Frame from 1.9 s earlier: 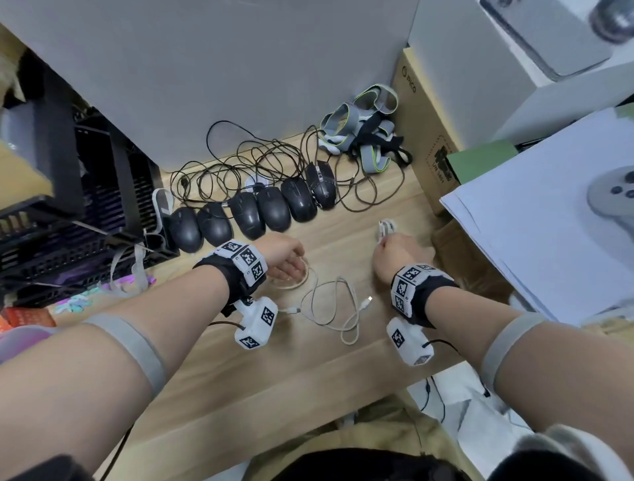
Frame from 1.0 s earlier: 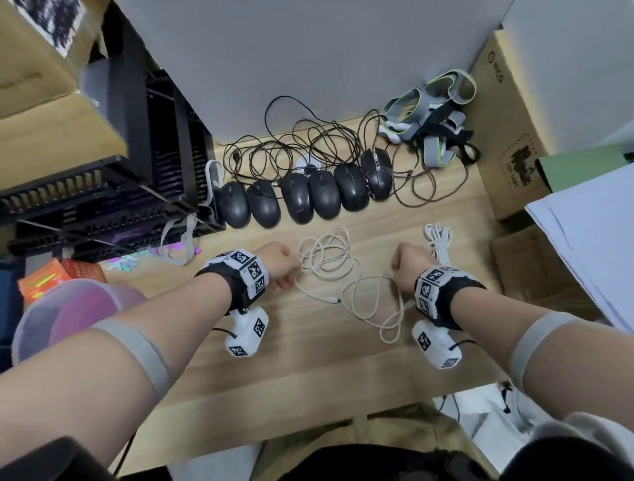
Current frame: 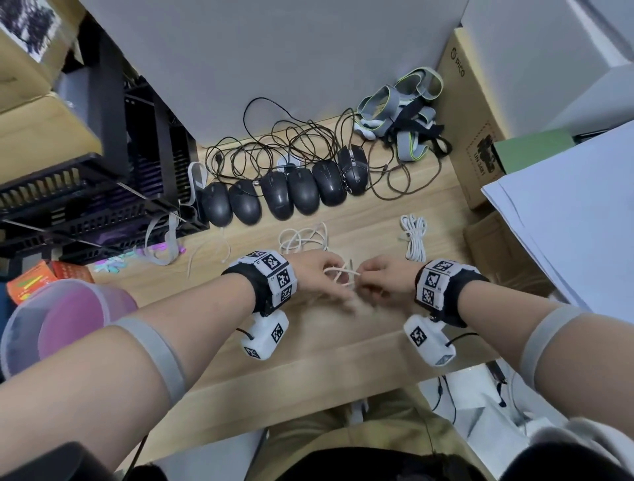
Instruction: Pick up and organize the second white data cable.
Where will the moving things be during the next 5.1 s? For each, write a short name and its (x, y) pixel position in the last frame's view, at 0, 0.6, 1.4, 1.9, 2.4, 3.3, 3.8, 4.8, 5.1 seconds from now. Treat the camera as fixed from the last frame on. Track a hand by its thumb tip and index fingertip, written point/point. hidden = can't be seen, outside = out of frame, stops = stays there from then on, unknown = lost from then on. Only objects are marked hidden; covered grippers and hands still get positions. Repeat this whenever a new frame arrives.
white data cable: (327, 260) (328, 245) (327, 260) (326, 245) (317, 243) (328, 254) (329, 248) (325, 252) (325, 241)
left hand: (356, 294)/(342, 284) (333, 245)/(325, 220) (339, 208)/(337, 237) (330, 181)/(325, 204) (310, 172)/(319, 200) (339, 204)/(335, 228) (339, 204)/(336, 228) (355, 202)/(337, 225) (343, 196)/(331, 215)
right hand: (356, 281)/(360, 290) (355, 232)/(362, 242) (351, 245)/(352, 256) (341, 222)/(333, 233) (328, 227)/(326, 246) (335, 231)/(339, 213) (342, 219)/(343, 228) (356, 197)/(354, 198) (347, 215)/(344, 201)

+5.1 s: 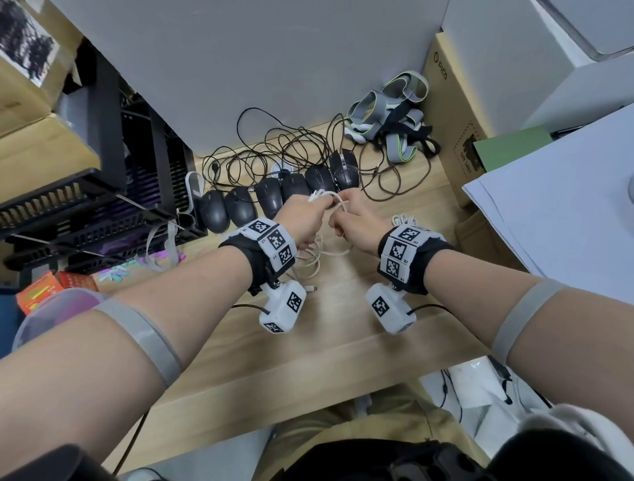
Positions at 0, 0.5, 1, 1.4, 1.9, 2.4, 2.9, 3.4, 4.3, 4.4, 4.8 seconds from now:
white data cable: (317, 243) (306, 217) (300, 222) (313, 246) (315, 247) (312, 235) (310, 228) (304, 233) (300, 228) (301, 225) (313, 204)
left hand: (331, 200)/(320, 218) (296, 172)/(310, 198) (274, 167)/(289, 189) (320, 196)/(308, 221) (325, 217)/(309, 246) (338, 220)/(308, 229) (316, 182)/(312, 219) (306, 174)/(300, 206) (318, 180)/(320, 220) (308, 174)/(313, 212) (344, 198)/(311, 232)
right hand: (336, 217)/(334, 204) (306, 233)/(308, 240) (308, 267)/(313, 226) (323, 260)/(346, 273) (333, 231)/(342, 237) (332, 218)/(339, 233) (306, 253)/(312, 264) (307, 284)/(308, 284) (339, 226)/(346, 240) (334, 237)/(340, 252) (320, 218)/(321, 235)

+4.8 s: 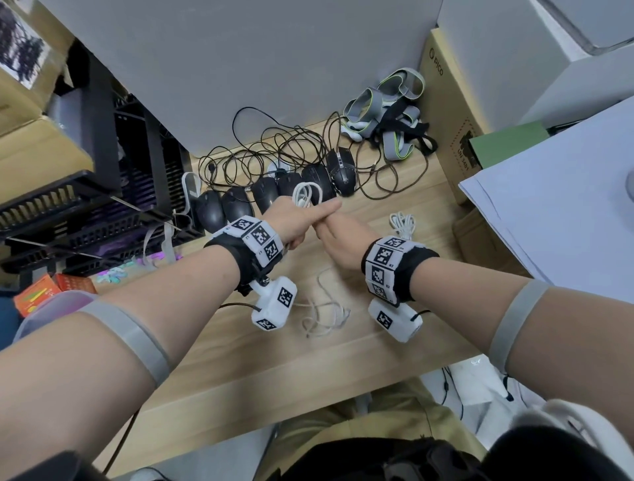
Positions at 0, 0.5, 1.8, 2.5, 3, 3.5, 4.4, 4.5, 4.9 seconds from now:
white data cable: (308, 203) (293, 215) (296, 225) (300, 227) (310, 208) (283, 216) (290, 234) (290, 232) (300, 223)
left hand: (340, 197)/(306, 231) (283, 164)/(294, 192) (315, 217)/(298, 228) (321, 216)/(312, 215) (331, 219)/(311, 226) (285, 183)/(289, 198) (312, 210)/(304, 218) (317, 195)/(302, 217) (310, 187)/(304, 204)
right hand: (316, 218)/(318, 234) (303, 276)/(311, 288) (328, 217)/(334, 229) (307, 251)/(311, 259) (309, 261)/(316, 266) (317, 282)/(331, 294) (338, 243)/(340, 252) (334, 261)/(333, 259) (304, 295)/(314, 286)

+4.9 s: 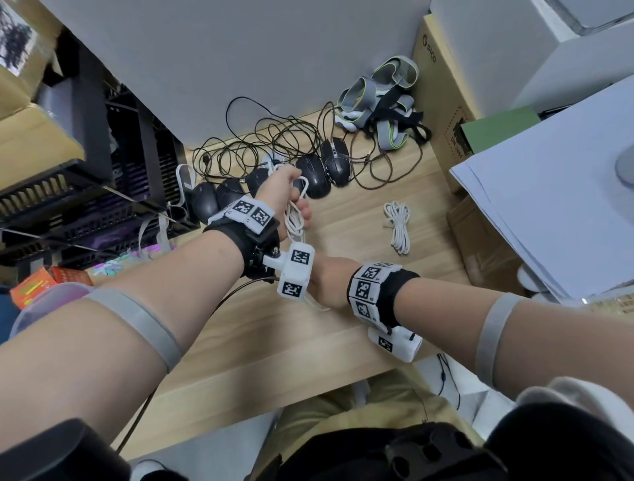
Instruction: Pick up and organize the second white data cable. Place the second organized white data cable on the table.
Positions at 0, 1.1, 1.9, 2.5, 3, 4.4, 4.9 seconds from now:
white data cable: (293, 211) (286, 197) (284, 211) (285, 197) (297, 231) (209, 282) (229, 227)
thin white zip tie: hidden hidden hidden hidden hidden (204, 251) (243, 242)
left hand: (303, 175)/(297, 192) (308, 189)/(289, 210) (304, 192)/(290, 208) (310, 196)/(296, 211) (315, 260)/(295, 258) (223, 282)/(218, 297) (245, 241)/(228, 243)
right hand: (299, 283)/(308, 275) (323, 258)/(342, 268) (326, 222)/(326, 230) (309, 254)/(322, 260) (303, 241)/(318, 223) (232, 259)/(231, 258) (264, 246)/(267, 248)

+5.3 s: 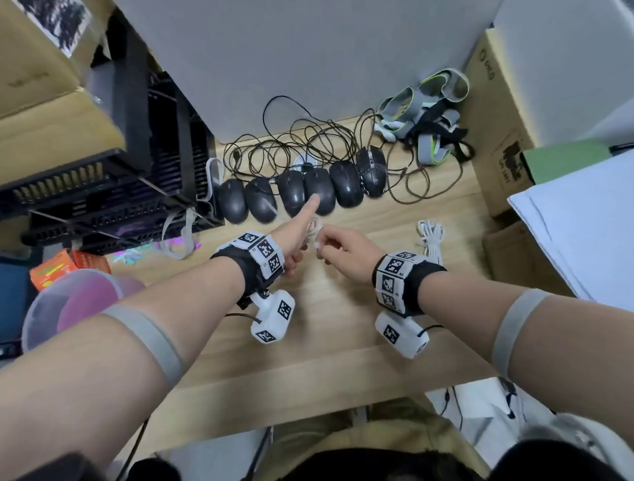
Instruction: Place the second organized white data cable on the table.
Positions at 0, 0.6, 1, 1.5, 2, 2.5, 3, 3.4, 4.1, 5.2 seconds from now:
white data cable: (312, 232) (330, 240) (342, 246) (339, 245) (327, 237) (322, 230) (325, 229) (323, 230) (329, 238) (327, 221)
thin white zip tie: (318, 243) (336, 234) (338, 218) (335, 218) (318, 204) (321, 206) (328, 212) (326, 215) (328, 221) hidden
left hand: (318, 192)/(313, 238) (315, 242)/(319, 250) (330, 229)/(330, 247) (329, 228)/(328, 240) (318, 206)/(312, 237) (317, 212)/(311, 231) (325, 205)/(310, 225) (324, 208)/(306, 224) (325, 221)/(313, 229) (360, 217)/(337, 235)
right hand: (321, 250)/(320, 252) (323, 234)/(326, 241) (339, 220)/(338, 224) (336, 226)/(343, 216) (341, 254)/(336, 240) (326, 233)/(330, 227) (335, 216)/(334, 213) (336, 227)/(330, 229) (332, 224)/(342, 221) (332, 236)/(333, 245)

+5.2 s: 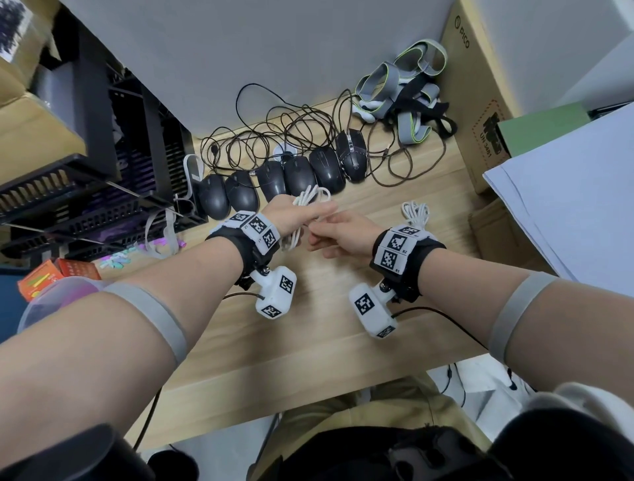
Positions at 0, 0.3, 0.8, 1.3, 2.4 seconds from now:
white data cable: (304, 211) (301, 215) (295, 214) (304, 226) (337, 221)
thin white zip tie: hidden hidden (326, 226) (323, 230) (350, 199)
left hand: (336, 204)/(316, 225) (336, 224)/(322, 230) (318, 229)/(305, 222) (325, 227)/(314, 228) (347, 219)/(342, 227)
right hand: (310, 226)/(310, 235) (312, 228)/(312, 236) (339, 225)/(338, 232) (358, 233)/(355, 237) (346, 210)/(364, 230)

